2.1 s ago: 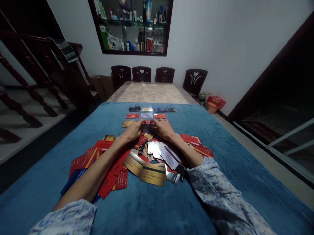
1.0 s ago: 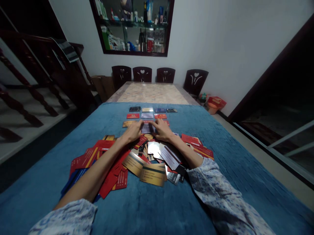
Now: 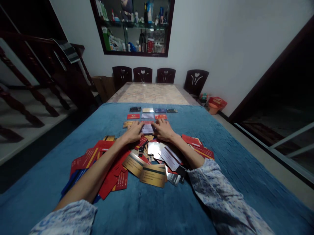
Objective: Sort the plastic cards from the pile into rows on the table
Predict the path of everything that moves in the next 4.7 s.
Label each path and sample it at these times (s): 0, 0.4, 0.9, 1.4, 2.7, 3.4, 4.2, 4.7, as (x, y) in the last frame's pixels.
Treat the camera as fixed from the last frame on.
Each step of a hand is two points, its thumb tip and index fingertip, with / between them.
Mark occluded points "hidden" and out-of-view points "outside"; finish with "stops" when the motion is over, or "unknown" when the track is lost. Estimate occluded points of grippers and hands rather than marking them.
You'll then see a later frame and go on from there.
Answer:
pale lavender card: (148, 129) (148, 129) (148, 124) (149, 117) (147, 115) (147, 115) (149, 115) (149, 115)
left hand: (142, 134)/(144, 127) (142, 133)/(145, 127) (142, 129)/(145, 125) (142, 122)/(146, 118) (142, 119)/(144, 117) (141, 120)/(144, 116) (142, 118)/(144, 116) (147, 122)/(148, 123)
right hand: (154, 134)/(151, 125) (156, 134)/(152, 126) (156, 129)/(153, 123) (156, 122)/(153, 117) (153, 118)/(151, 116) unknown

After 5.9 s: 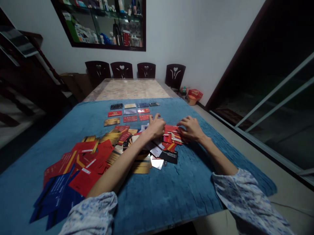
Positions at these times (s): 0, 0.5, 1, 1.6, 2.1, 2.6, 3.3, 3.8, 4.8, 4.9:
left hand: (162, 129)/(164, 130) (166, 131)/(167, 133) (166, 132)/(167, 133) (165, 130)/(166, 133) (167, 126)/(169, 128) (165, 126)/(171, 122) (164, 129)/(168, 125) (165, 130)/(167, 126) (163, 131)/(166, 128) (163, 131)/(166, 128)
right hand: (178, 128)/(176, 127) (176, 133)/(174, 129) (175, 133)/(174, 130) (176, 130)/(175, 130) (178, 126)/(177, 127) (179, 126)/(176, 125) (178, 128)/(173, 123) stops

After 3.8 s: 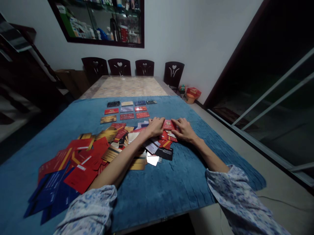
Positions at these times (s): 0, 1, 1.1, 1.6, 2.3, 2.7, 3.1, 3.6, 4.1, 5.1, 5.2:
red card with gold emblem: (168, 125) (168, 125) (167, 125) (166, 124) (160, 124) (153, 123) (144, 121) (136, 120) (127, 119) (112, 112) (111, 112)
left hand: (162, 128)/(164, 123) (159, 128)/(163, 125) (159, 128)/(162, 126) (158, 127)/(161, 126) (152, 128)/(155, 125) (145, 127)/(148, 124) (138, 127)/(139, 125) (129, 126)/(132, 123) (122, 125)/(125, 122) (108, 117)/(110, 115) (106, 117)/(109, 115)
right hand: (172, 130)/(169, 120) (172, 129)/(171, 122) (172, 130)/(170, 122) (171, 129)/(169, 122) (165, 128)/(163, 121) (158, 127)/(156, 121) (151, 126)/(148, 119) (142, 126)/(141, 120) (135, 124)/(134, 119) (120, 117)/(120, 113) (119, 116)/(119, 112)

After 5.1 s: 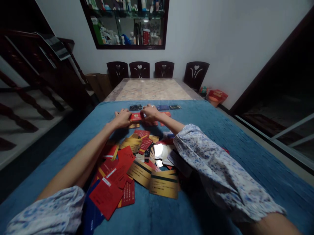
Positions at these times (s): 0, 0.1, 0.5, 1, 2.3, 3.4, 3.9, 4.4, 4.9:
red card with gold emblem: (207, 155) (207, 155) (207, 155) (207, 155) (207, 155) (207, 155) (207, 155) (202, 152) (201, 152)
left hand: (131, 121)/(132, 118) (129, 120)/(132, 118) (128, 119)/(130, 117) (128, 120)/(130, 119) (128, 120)/(131, 117) (160, 128)/(162, 127) (177, 138)/(180, 136) (180, 142)/(186, 139) (181, 143)/(185, 143)
right hand: (143, 121)/(142, 117) (142, 120)/(141, 116) (141, 119)/(139, 114) (140, 118)/(139, 116) (144, 114)/(143, 112) (187, 126)/(184, 127) (195, 136)/(194, 136) (192, 146)/(190, 142) (191, 147)/(189, 142)

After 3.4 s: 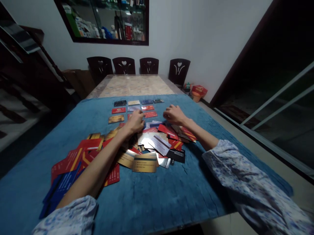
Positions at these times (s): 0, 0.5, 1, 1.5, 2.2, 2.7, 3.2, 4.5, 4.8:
left hand: (143, 121)/(145, 120) (158, 127)/(161, 126) (160, 131)/(166, 128) (161, 131)/(165, 132) (163, 134)/(163, 134) (163, 135)/(162, 136) (162, 135)/(161, 136) (159, 129)/(163, 128) (157, 127)/(162, 124)
right hand: (166, 117)/(165, 118) (173, 125)/(172, 125) (170, 133)/(170, 130) (170, 134)/(168, 131) (170, 135)/(168, 130) (169, 135)/(167, 131) (169, 136)/(166, 131) (173, 126)/(169, 125) (172, 127)/(169, 121)

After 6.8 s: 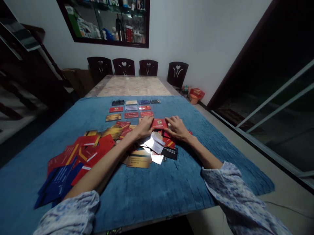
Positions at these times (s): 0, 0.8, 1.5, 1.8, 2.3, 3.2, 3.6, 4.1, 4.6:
red card with gold emblem: (159, 123) (159, 125) (156, 124) (153, 124) (146, 122) (131, 118) (124, 116) (118, 113) (116, 110)
left hand: (152, 128)/(155, 121) (151, 129)/(153, 126) (149, 128)/(150, 126) (146, 128)/(147, 126) (139, 126)/(141, 123) (125, 124)/(127, 120) (118, 121)/(121, 117) (117, 118)/(116, 113) (110, 114)/(113, 111)
right hand: (164, 128)/(163, 119) (163, 129)/(162, 122) (162, 129)/(160, 121) (159, 129)/(158, 122) (153, 127)/(151, 120) (138, 123)/(136, 116) (132, 120)/(131, 116) (125, 117)/(126, 113) (122, 113)/(122, 109)

